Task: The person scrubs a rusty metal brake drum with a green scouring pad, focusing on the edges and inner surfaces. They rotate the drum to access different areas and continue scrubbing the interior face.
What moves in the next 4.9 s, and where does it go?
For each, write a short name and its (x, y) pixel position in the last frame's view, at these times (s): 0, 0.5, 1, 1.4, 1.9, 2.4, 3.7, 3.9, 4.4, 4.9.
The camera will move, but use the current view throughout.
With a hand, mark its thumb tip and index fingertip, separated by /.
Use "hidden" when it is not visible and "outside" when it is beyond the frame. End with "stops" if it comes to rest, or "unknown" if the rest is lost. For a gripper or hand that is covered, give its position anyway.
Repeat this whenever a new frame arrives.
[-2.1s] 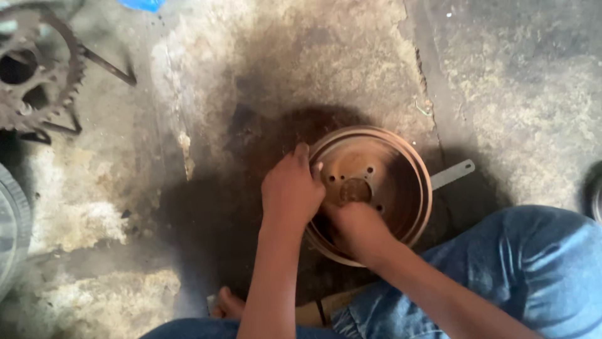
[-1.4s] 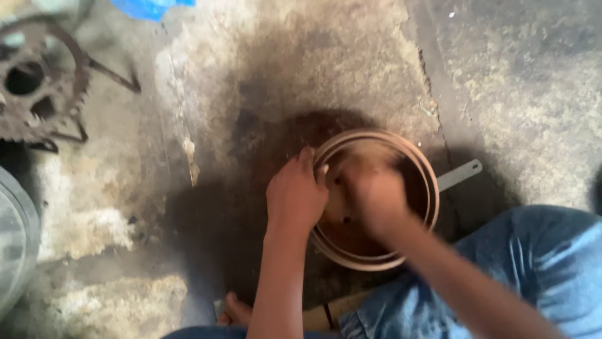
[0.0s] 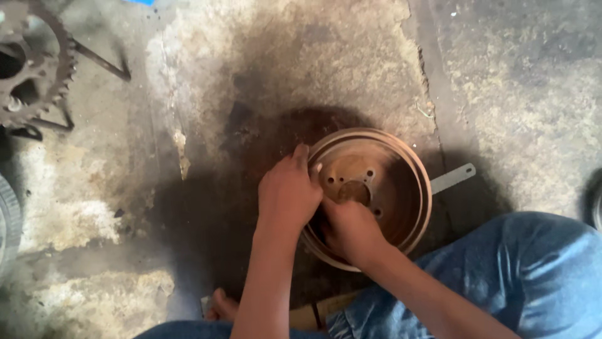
green scouring pad: (325, 218) (352, 165) (357, 167) (352, 168) (345, 170) (326, 205) (335, 190) (338, 182) (347, 160) (331, 191)
right hand: (340, 212)/(333, 189) (355, 202)/(353, 182) (355, 189)/(354, 174) (343, 201)/(345, 181) (342, 176)/(345, 171) (334, 215)/(324, 192) (336, 200)/(339, 185) (339, 202)/(333, 192) (351, 185)/(342, 169) (335, 209)/(328, 192)

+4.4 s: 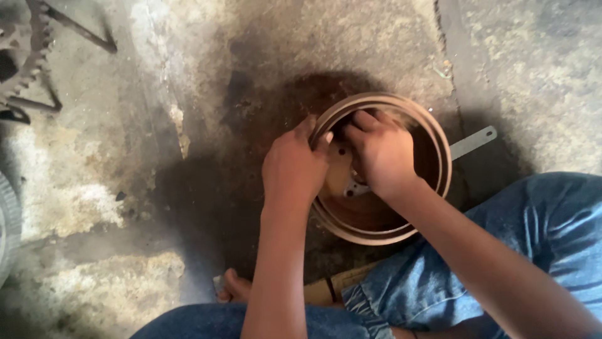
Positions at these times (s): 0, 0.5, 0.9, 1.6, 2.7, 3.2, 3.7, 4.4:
rusty metal brake drum: (378, 169) (380, 166) (377, 173) (377, 171) (378, 178) (377, 177) (373, 169) (362, 170)
green scouring pad: (350, 126) (334, 161) (340, 149) (349, 130) (344, 182) (338, 148) (336, 150) (343, 149)
left hand: (328, 135)/(311, 115) (327, 135)/(309, 114) (321, 141)/(306, 118) (323, 140)/(307, 117) (325, 144)/(308, 120) (323, 147)/(306, 126) (320, 142)/(304, 121) (309, 109)/(290, 118)
right hand: (356, 153)/(345, 136) (339, 179)/(331, 162) (335, 177)/(325, 164) (356, 166)/(346, 149) (352, 192)/(340, 180) (346, 175)/(339, 161) (345, 172)/(338, 160) (345, 164)/(338, 153)

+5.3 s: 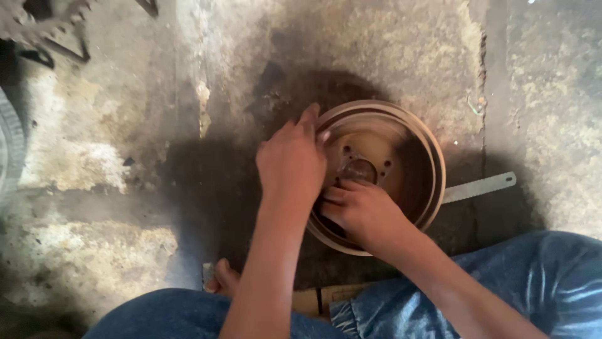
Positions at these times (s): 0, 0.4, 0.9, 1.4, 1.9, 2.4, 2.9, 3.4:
rusty metal brake drum: (373, 177) (377, 177) (373, 181) (374, 178) (376, 181) (380, 182) (380, 184) (378, 189)
green scouring pad: (329, 200) (339, 172) (366, 145) (336, 179) (348, 157) (358, 149) (354, 175) (374, 154)
left hand: (324, 133)/(311, 104) (322, 164)/(313, 115) (318, 180)/(307, 122) (318, 171)/(310, 116) (319, 175)/(309, 124) (326, 174)/(313, 120) (332, 177)/(314, 124) (327, 183)/(310, 128)
right hand: (340, 220)/(328, 213) (347, 195)/(336, 186) (381, 167)/(377, 157) (341, 189)/(335, 184) (353, 184)/(347, 178) (364, 177)/(366, 170) (349, 201)/(345, 195) (375, 178)/(379, 169)

